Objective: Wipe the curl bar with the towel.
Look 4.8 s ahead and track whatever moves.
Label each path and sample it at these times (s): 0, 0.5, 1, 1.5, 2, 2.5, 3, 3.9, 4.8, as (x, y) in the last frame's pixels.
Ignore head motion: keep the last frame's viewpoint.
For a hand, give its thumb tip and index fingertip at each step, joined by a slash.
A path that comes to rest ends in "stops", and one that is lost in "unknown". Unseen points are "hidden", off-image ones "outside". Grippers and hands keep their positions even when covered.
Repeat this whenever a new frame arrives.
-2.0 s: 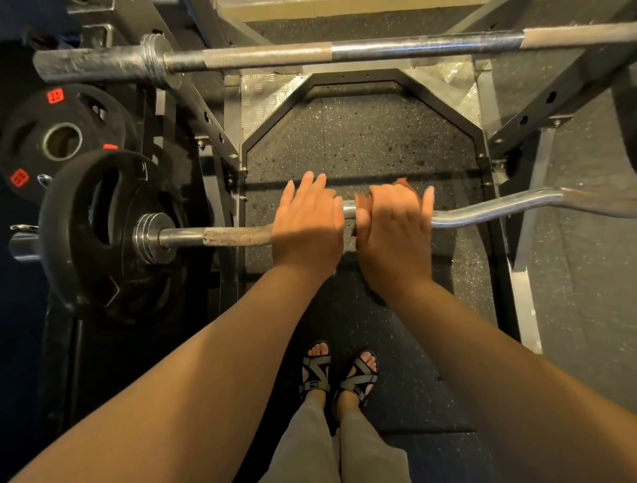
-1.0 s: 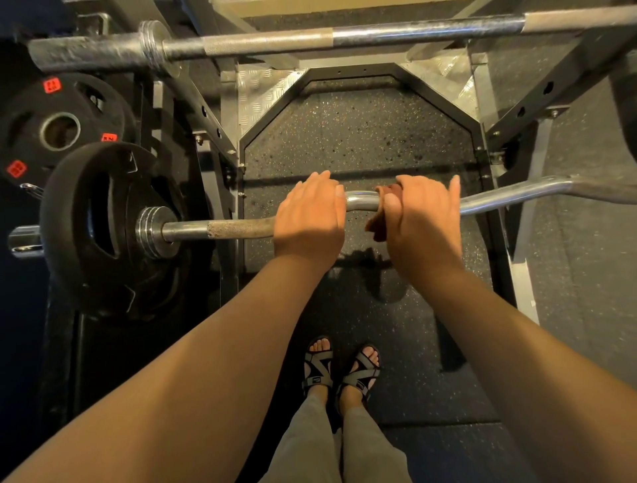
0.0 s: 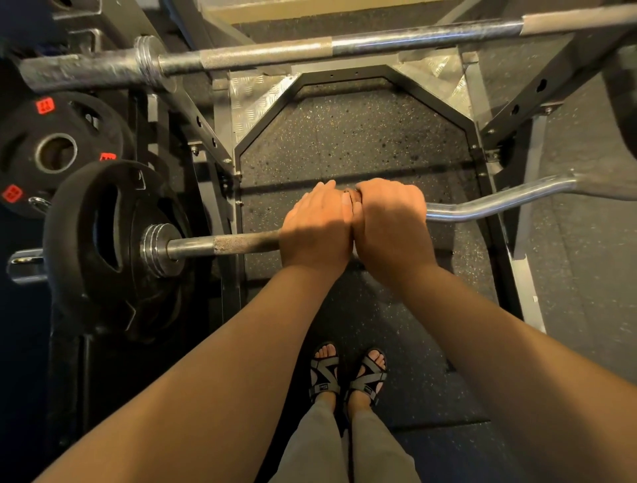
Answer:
small brown towel: (358, 204) (375, 210) (377, 220) (361, 223) (357, 213) (353, 210) (360, 204) (397, 208) (404, 194)
left hand: (336, 195)/(330, 191) (336, 190)/(334, 203) (335, 186)/(334, 199) (334, 189)/(329, 193) (329, 184)/(326, 180) (335, 190)/(326, 187) (334, 185)/(326, 184) (333, 187)/(333, 203) (365, 173)/(353, 184)
right hand: (359, 198)/(362, 207) (369, 198)/(380, 216) (372, 210)/(386, 201) (377, 176)/(379, 200) (365, 180)/(369, 197) (361, 185)/(365, 198) (368, 191)/(370, 201) (404, 201)/(405, 199) (404, 200)/(404, 191)

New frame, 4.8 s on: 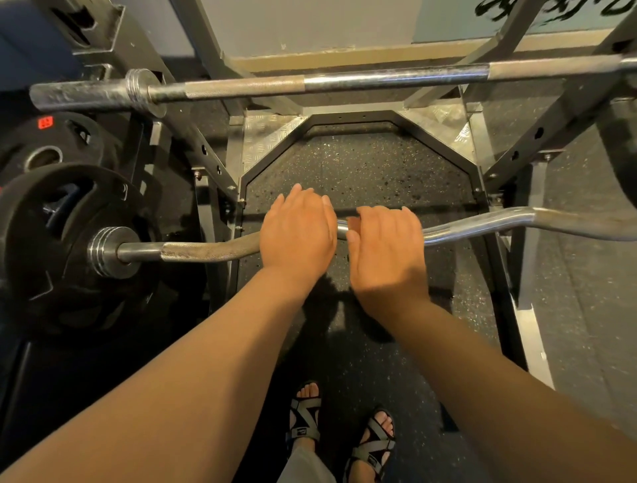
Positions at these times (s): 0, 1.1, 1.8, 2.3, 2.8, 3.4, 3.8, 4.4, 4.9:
small brown towel: (358, 221) (411, 241) (378, 229) (379, 231) (410, 223) (388, 249) (407, 222) (394, 218) (397, 224)
left hand: (320, 199)/(314, 210) (353, 202)/(345, 223) (350, 202)/(340, 205) (351, 202)/(341, 207) (351, 201)/(343, 204) (350, 201)/(342, 202) (351, 199)/(341, 199) (346, 196)/(337, 197) (347, 199)/(345, 217)
right hand: (355, 227)/(361, 219) (408, 239)/(413, 228) (377, 240)/(384, 223) (380, 241)/(380, 224) (397, 242)/(396, 226) (393, 217)/(404, 230) (397, 232)/(403, 236) (393, 218)/(402, 226) (396, 226)/(403, 233)

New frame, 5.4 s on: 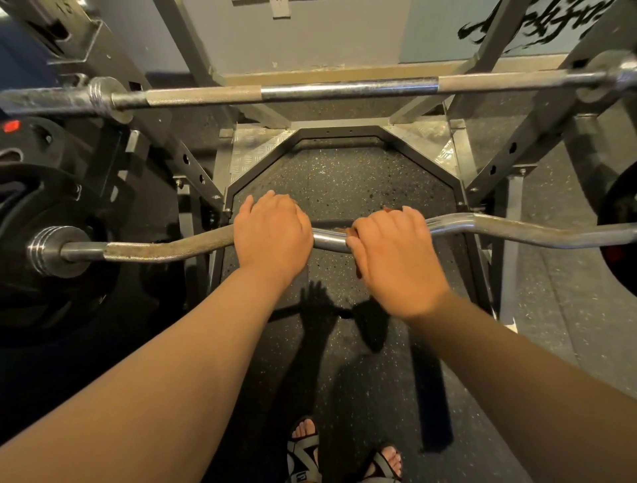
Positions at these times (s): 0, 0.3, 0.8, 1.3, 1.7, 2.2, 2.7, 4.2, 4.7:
small brown towel: (358, 237) (386, 220) (401, 218) (379, 230) (384, 228) (405, 244) (409, 236) (402, 244) (405, 245)
left hand: (294, 205)/(293, 220) (327, 210)/(321, 220) (343, 215)/(336, 221) (344, 210)/(336, 214) (345, 210)/(337, 212) (346, 207)/(338, 211) (348, 205)/(344, 224) (357, 206)/(350, 217) (369, 204)/(361, 218)
right hand: (353, 233)/(361, 242) (377, 222)/(384, 234) (377, 235)/(380, 238) (381, 229)/(387, 235) (382, 227)/(389, 233) (407, 214)/(412, 227) (418, 208)/(422, 222) (405, 211)/(413, 224) (411, 211)/(415, 222)

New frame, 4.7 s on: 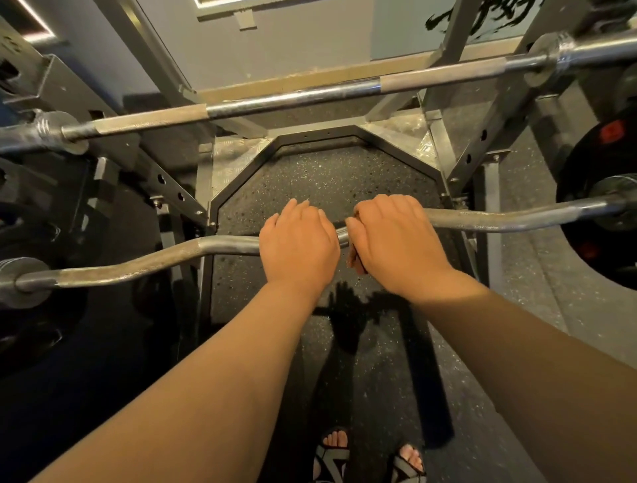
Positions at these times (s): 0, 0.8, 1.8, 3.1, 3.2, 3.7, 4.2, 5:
small brown towel: (356, 249) (351, 247) (359, 252) (400, 228) (398, 216) (405, 213) (410, 216) (436, 225)
left hand: (317, 211)/(315, 225) (315, 210)/(313, 227) (317, 210)/(315, 230) (317, 214)/(315, 236) (319, 213)/(317, 236) (317, 213)/(317, 235) (318, 208)/(319, 234) (378, 206)/(374, 227)
right hand: (356, 216)/(365, 225) (353, 218)/(365, 229) (352, 208)/(367, 220) (402, 204)/(409, 212) (396, 211)/(406, 211) (404, 209)/(406, 207) (409, 203)/(422, 212) (436, 220)/(439, 208)

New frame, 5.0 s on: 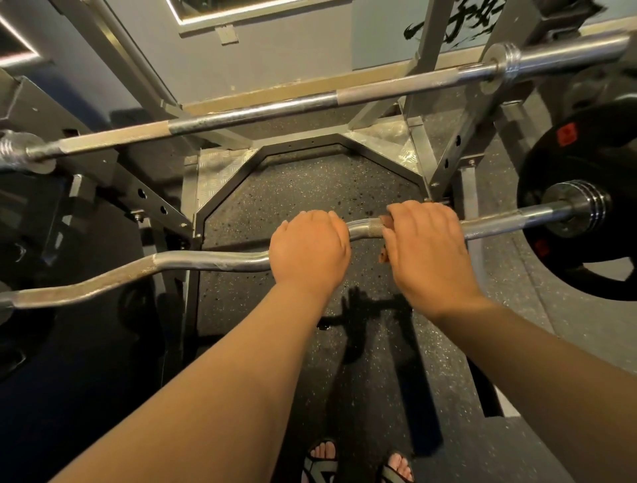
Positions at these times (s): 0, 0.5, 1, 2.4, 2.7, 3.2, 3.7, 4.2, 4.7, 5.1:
small brown towel: (388, 234) (403, 222) (377, 234) (385, 236) (381, 234) (393, 236) (416, 239) (428, 237) (470, 229) (472, 232)
left hand: (331, 217)/(329, 238) (329, 214)/(328, 238) (331, 214)/(329, 236) (330, 212)/(329, 230) (330, 211)/(328, 227) (330, 217)/(330, 233) (368, 203)/(359, 220) stops
right hand: (387, 229)/(392, 217) (390, 239)/(401, 213) (378, 224)/(382, 218) (387, 232)/(385, 215) (387, 225)/(384, 214) (394, 230)/(391, 216) (419, 230)/(418, 216) (433, 227)/(430, 216) (478, 213)/(467, 213) (480, 220)/(466, 214)

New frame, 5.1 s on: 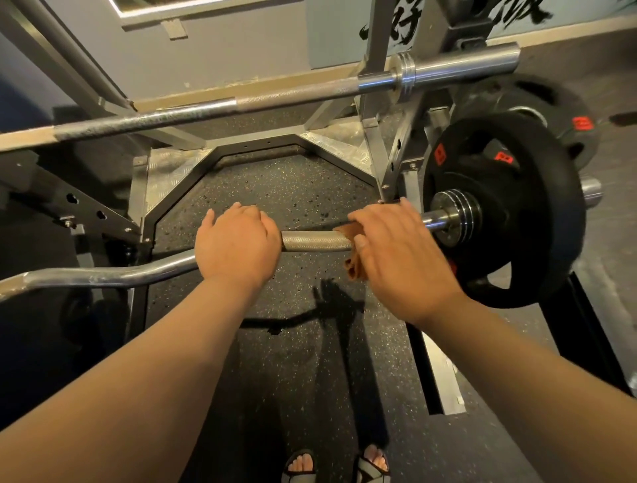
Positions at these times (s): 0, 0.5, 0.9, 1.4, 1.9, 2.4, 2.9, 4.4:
small brown towel: (356, 247) (386, 232) (388, 233) (387, 231) (376, 239) (387, 232) (384, 229) (377, 218)
right hand: (360, 235)/(353, 227) (393, 215)/(392, 222) (391, 225)/(393, 208) (388, 219)/(394, 205) (375, 228)/(378, 216) (392, 220)/(391, 210) (387, 218)/(391, 210) (386, 206)/(387, 213)

